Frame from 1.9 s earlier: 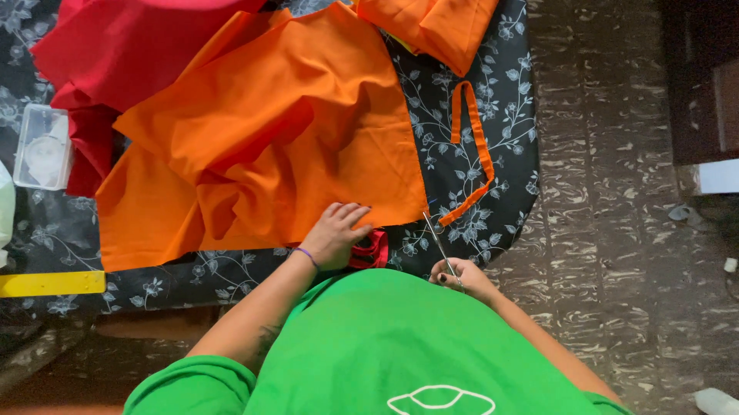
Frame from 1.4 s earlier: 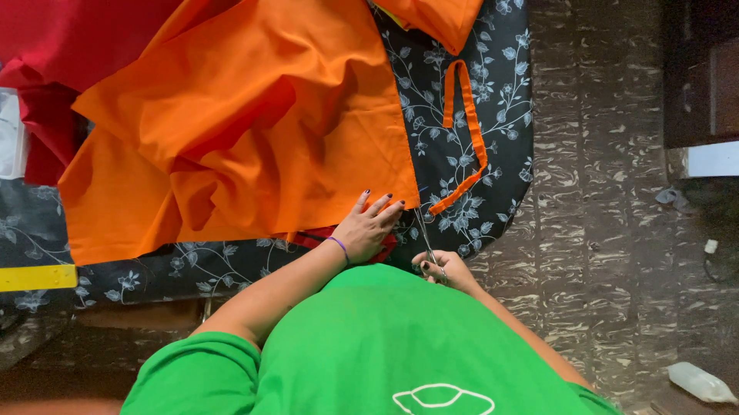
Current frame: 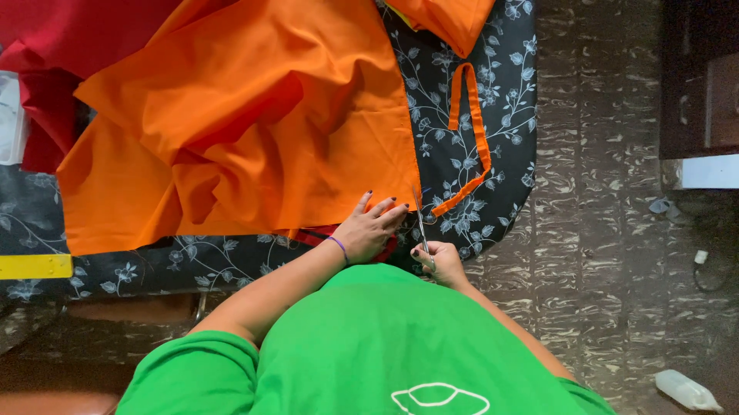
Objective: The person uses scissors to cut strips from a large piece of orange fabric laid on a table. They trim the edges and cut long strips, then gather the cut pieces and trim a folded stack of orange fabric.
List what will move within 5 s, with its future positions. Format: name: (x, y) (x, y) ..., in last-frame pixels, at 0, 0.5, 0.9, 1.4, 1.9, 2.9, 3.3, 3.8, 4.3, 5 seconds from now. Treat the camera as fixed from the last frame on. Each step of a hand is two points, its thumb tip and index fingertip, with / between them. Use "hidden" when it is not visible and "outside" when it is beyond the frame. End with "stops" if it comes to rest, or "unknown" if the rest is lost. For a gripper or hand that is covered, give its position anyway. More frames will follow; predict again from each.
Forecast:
metal scissors: (423, 234) (422, 227) (419, 217) (421, 218) (419, 217) (420, 204) (420, 204) (421, 191) stops
right hand: (411, 250)/(414, 252) (413, 240)/(415, 244) (411, 230)/(412, 235) (410, 232)/(412, 235) (407, 234)/(413, 239) (406, 216)/(413, 227) (404, 217)/(410, 225) (408, 199)/(412, 213) stops

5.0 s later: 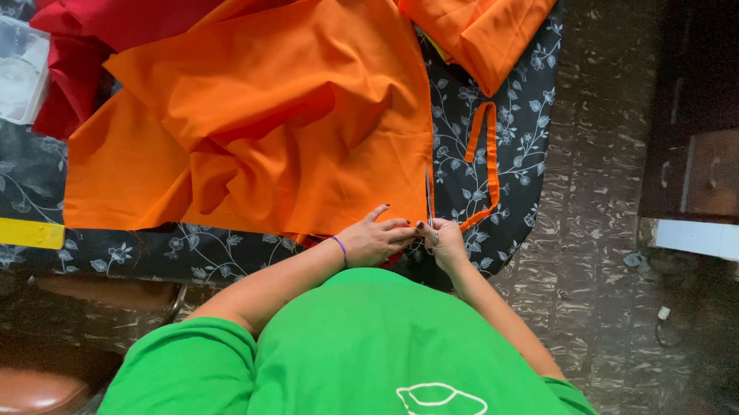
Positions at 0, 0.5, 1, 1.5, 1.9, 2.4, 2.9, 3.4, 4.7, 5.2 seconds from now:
metal scissors: (430, 210) (431, 195) (429, 191) (430, 191) (431, 181) (432, 172) (432, 172) (434, 169) (433, 151) (431, 138)
left hand: (384, 256)/(411, 239) (392, 251)/(414, 241) (394, 248)/(415, 240) (394, 247)/(415, 240) (397, 247)/(416, 242) (400, 246)/(416, 242) stops
right hand: (414, 219)/(420, 232) (418, 206)/(422, 217) (419, 203)/(422, 210) (414, 206)/(417, 211) (419, 194)/(423, 206) (417, 182)/(425, 197) (416, 184)/(423, 195) (420, 176)/(428, 192) (419, 163)/(427, 177) (419, 148)/(429, 164)

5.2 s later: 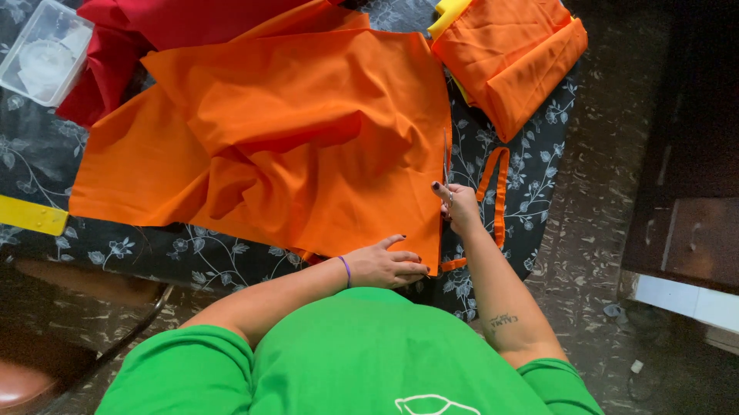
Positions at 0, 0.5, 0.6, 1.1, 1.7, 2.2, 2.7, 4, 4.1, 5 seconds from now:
metal scissors: (446, 173) (445, 173) (446, 173) (448, 169) (449, 163) (446, 161) (445, 162) (446, 153) stops
right hand: (433, 181)/(440, 198) (430, 184)/(439, 199) (431, 185)/(439, 199) (438, 173)/(442, 192) (438, 167)/(442, 190) (431, 168)/(438, 187) (427, 169)/(435, 184) (435, 159)/(440, 179) stops

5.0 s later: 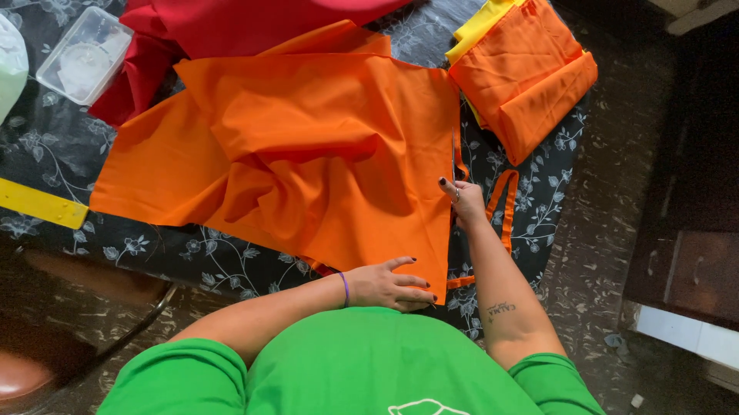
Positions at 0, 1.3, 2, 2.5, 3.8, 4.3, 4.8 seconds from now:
metal scissors: (454, 171) (454, 172) (453, 177) (450, 183) (446, 185) (449, 180) (448, 175)
left hand: (411, 296)/(429, 303) (401, 306)/(421, 309) (415, 302)/(427, 301) (411, 305)/(430, 308) (406, 312)/(425, 317) (412, 321)/(424, 324) (419, 334)/(428, 337)
right hand: (440, 179)/(446, 193) (440, 174)/(440, 185) (438, 179)/(436, 191) stops

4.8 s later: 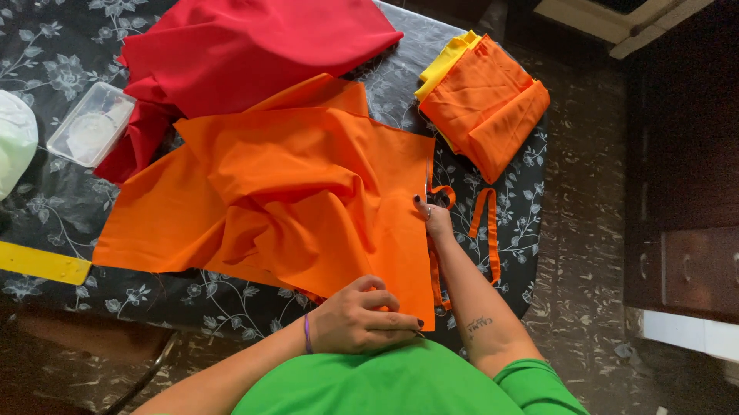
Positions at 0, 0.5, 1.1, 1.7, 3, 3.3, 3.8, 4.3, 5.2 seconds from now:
metal scissors: (426, 195) (426, 197) (426, 191) (427, 192) (427, 181) (428, 184) (440, 188) (472, 260) (418, 280)
large orange fabric piece: (289, 197) (290, 196) (290, 197) (288, 199) (283, 197) (283, 197) (278, 193) (262, 193) (266, 180)
left hand: (408, 335)/(417, 337) (409, 332)/(419, 334) (412, 327)/(422, 326) (409, 330)/(423, 331) (407, 339)/(423, 339) (405, 339)/(421, 338) (361, 274)/(391, 269) (215, 236)/(180, 226) (257, 218)/(268, 219)
right hand: (415, 196)/(416, 216) (411, 201)/(409, 210) (417, 193)/(429, 218) (411, 196)/(410, 210) (414, 181)/(424, 205) (411, 188)/(413, 201) (422, 195)/(429, 214) (445, 274)/(477, 269) (403, 306)/(424, 289)

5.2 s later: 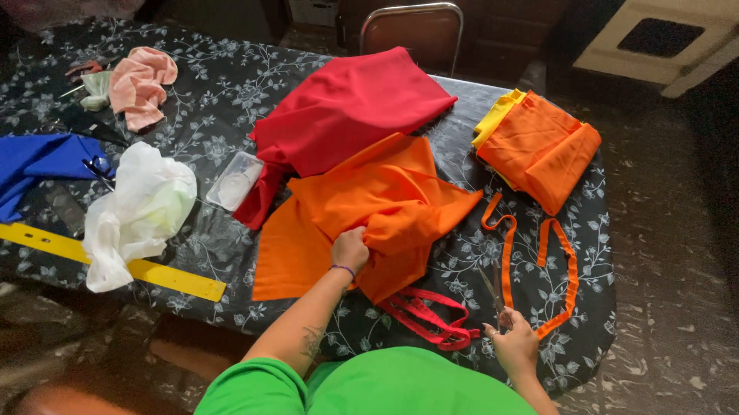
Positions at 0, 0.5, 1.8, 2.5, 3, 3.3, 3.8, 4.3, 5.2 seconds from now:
metal scissors: (498, 302) (438, 296) (407, 278) (413, 273) (403, 268) (478, 288) (467, 290) (456, 293) (438, 275)
large orange fabric piece: (358, 217) (364, 124) (315, 133) stops
orange fabric strip: (572, 263) (572, 263) (468, 249) (460, 259) (452, 276) (431, 262) (376, 283) (383, 288) hidden
orange fabric strip: (508, 242) (508, 242) (431, 219) (423, 232) (411, 242) (381, 232) (343, 274) (346, 237) hidden
bunch of red fabric strips: (431, 319) (431, 319) (386, 278) (398, 303) (376, 283) (381, 253) (364, 250) (366, 261) (246, 201)
left hand: (357, 244)/(365, 245) (319, 94)/(326, 74) (360, 313)/(380, 286) (374, 333)/(398, 316) (377, 298)/(389, 273) (378, 261)/(382, 248) (350, 253)/(354, 237) (360, 268)/(359, 263) (301, 243)/(287, 214)
right hand: (485, 327)/(503, 311) (437, 320)/(444, 309) (386, 302)/(409, 270) (391, 293)/(413, 274) (386, 284)/(389, 278) (458, 289)/(462, 293) (444, 294)/(451, 297) (433, 298)/(442, 299) (420, 291)/(425, 287)

